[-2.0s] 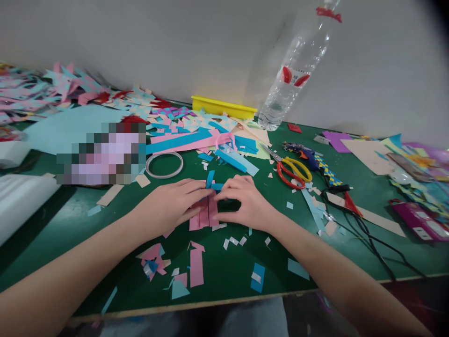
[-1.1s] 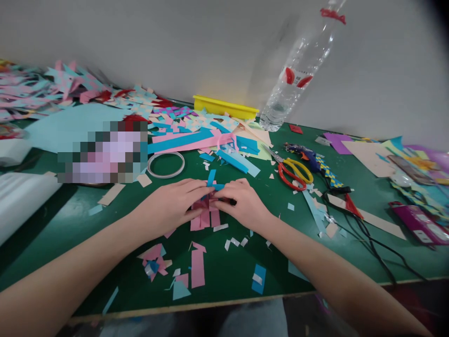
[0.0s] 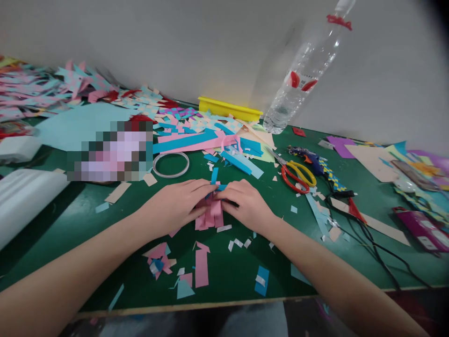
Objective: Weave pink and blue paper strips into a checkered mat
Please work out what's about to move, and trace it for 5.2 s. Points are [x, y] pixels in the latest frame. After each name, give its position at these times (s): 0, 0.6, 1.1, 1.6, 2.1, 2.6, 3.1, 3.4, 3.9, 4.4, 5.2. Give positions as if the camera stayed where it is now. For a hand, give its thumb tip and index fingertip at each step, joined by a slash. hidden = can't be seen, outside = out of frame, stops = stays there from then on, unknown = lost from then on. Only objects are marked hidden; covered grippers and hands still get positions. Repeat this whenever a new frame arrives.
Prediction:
pink and blue woven paper mat: [210, 210] [211, 206] [216, 207] [213, 203] [215, 203] [215, 205] [215, 205] [216, 202] [218, 203] [218, 203] [215, 201]
blue paper strip: [214, 177] [215, 184] [225, 201] [215, 198] [218, 197] [218, 198] [217, 198] [219, 196] [221, 196] [221, 196] [224, 195]
left hand: [208, 205]/[216, 188] [206, 202]/[216, 198] [207, 210]/[225, 206] [210, 200]/[210, 188] [211, 204]/[212, 185] [219, 215]/[221, 183] [218, 215]/[222, 180] [213, 211]/[223, 181] [218, 227]/[226, 209] [218, 227]/[228, 209] [217, 204]/[218, 179]
right hand: [219, 201]/[215, 201] [224, 184]/[221, 187] [226, 182]/[227, 189] [232, 200]/[220, 194] [234, 203]/[223, 186] [230, 207]/[222, 193] [229, 208]/[221, 194] [233, 205]/[225, 193] [233, 204]/[229, 197] [234, 201]/[229, 195] [230, 202]/[226, 187]

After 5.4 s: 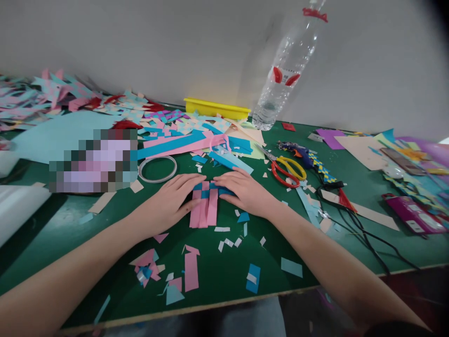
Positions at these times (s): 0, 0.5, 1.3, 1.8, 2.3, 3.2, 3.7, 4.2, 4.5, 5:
left hand: [202, 202]/[206, 180] [203, 205]/[208, 184] [200, 199]/[200, 181] [199, 196]/[201, 182] [199, 195]/[198, 185] [201, 208]/[200, 184] [198, 200]/[201, 188] [196, 196]/[200, 187] [198, 197]/[197, 182] [192, 195]/[196, 196]
right hand: [220, 197]/[214, 187] [224, 193]/[214, 186] [216, 207]/[214, 186] [217, 211]/[212, 190] [215, 208]/[216, 187] [215, 227]/[209, 205] [214, 227]/[204, 201] [214, 229]/[204, 204] [213, 223]/[203, 196] [213, 225]/[202, 202]

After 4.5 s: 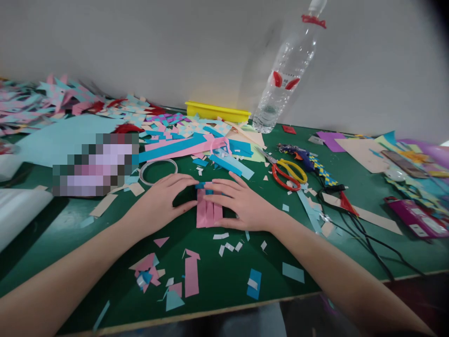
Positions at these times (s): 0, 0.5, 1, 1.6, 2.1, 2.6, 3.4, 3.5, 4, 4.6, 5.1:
blue paper strip: [227, 165] [227, 165] [227, 165] [227, 165] [223, 166] [225, 158] [167, 164] [167, 164] [180, 168] [183, 164] [186, 169]
left hand: [198, 201]/[198, 185] [192, 199]/[196, 199] [192, 199]/[195, 199] [194, 200]/[202, 187] [197, 204]/[205, 192] [196, 202]/[204, 188] [177, 179]/[170, 186] [174, 176]/[167, 184] [175, 176]/[170, 179] stops
right hand: [213, 227]/[204, 200] [213, 229]/[202, 205] [214, 227]/[203, 205] [226, 191]/[221, 181] [230, 183]/[230, 178] [233, 182]/[227, 174] [217, 206]/[209, 193] [220, 200]/[213, 191] [216, 193]/[209, 184] [214, 191]/[207, 188] [216, 190]/[209, 189]

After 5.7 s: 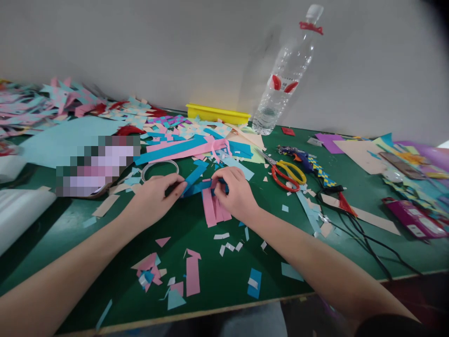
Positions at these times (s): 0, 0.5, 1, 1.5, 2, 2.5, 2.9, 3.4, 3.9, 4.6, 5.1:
blue paper strip: [194, 178] [196, 176] [198, 187] [204, 198] [208, 202] [207, 201] [192, 188] [185, 190] [195, 185] [191, 186] [201, 191]
left hand: [187, 185]/[183, 190] [184, 183]/[180, 185] [194, 192]/[190, 200] [193, 201]/[195, 206] [198, 203]/[199, 205] [197, 202]/[199, 200] [196, 199]/[193, 196] [197, 198]/[197, 198] [198, 194]/[199, 190] [199, 196]/[198, 177] [200, 199]/[205, 184]
right hand: [221, 183]/[213, 184] [222, 185]/[215, 184] [224, 182]/[217, 181] [221, 185]/[212, 183] [221, 182]/[212, 179] [217, 179]/[210, 174] [222, 191]/[217, 191] [210, 225]/[205, 214] [214, 217]/[209, 207] [217, 210]/[215, 214] [220, 194]/[217, 198]

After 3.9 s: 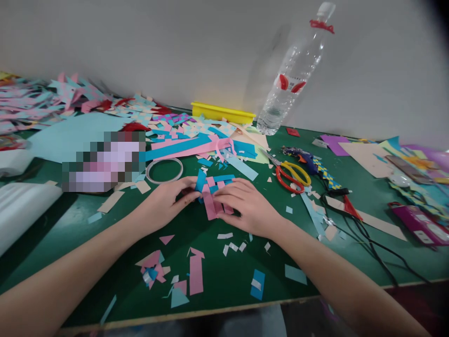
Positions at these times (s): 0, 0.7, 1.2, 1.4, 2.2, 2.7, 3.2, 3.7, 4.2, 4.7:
blue paper strip: [201, 183] [197, 185] [206, 190] [215, 197] [215, 196] [213, 198] [217, 196] stops
left hand: [203, 192]/[204, 188] [204, 195]/[203, 176] [206, 198]/[210, 183] [207, 203]/[212, 185] [207, 201]/[209, 194] [206, 201]/[205, 198] [206, 200]/[205, 191] [207, 205]/[205, 173] [209, 205]/[210, 180] [207, 205]/[208, 181]
right hand: [218, 216]/[214, 206] [222, 210]/[219, 214] [226, 193]/[222, 197] [226, 190]/[223, 193] [224, 191]/[223, 195] [222, 198]/[220, 201] [221, 204]/[220, 196] [225, 208]/[222, 194] [226, 206]/[227, 191] [230, 202]/[229, 193]

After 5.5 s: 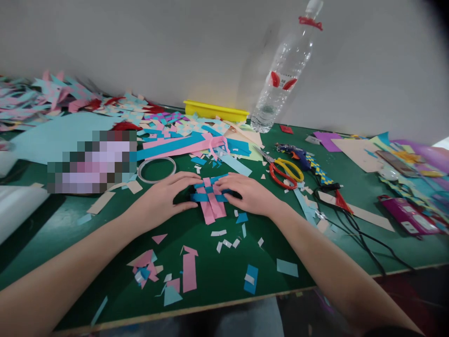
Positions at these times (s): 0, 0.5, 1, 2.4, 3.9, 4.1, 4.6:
pink and blue woven paper mat: [211, 198] [212, 198] [210, 197] [210, 189] [213, 191] [213, 191] [215, 187]
blue paper strip: [210, 198] [212, 197] [214, 202] [208, 194] [208, 198] [208, 200] [212, 212]
left hand: [200, 204]/[202, 183] [194, 204]/[191, 193] [197, 206]/[199, 199] [194, 197]/[199, 186] [199, 201]/[202, 197] [200, 199]/[200, 198] [199, 195]/[199, 193]
right hand: [225, 195]/[216, 195] [223, 219]/[218, 190] [220, 218]/[213, 185] [216, 211]/[209, 202] [215, 193]/[215, 195] [219, 186]/[216, 192] [214, 203]/[214, 191]

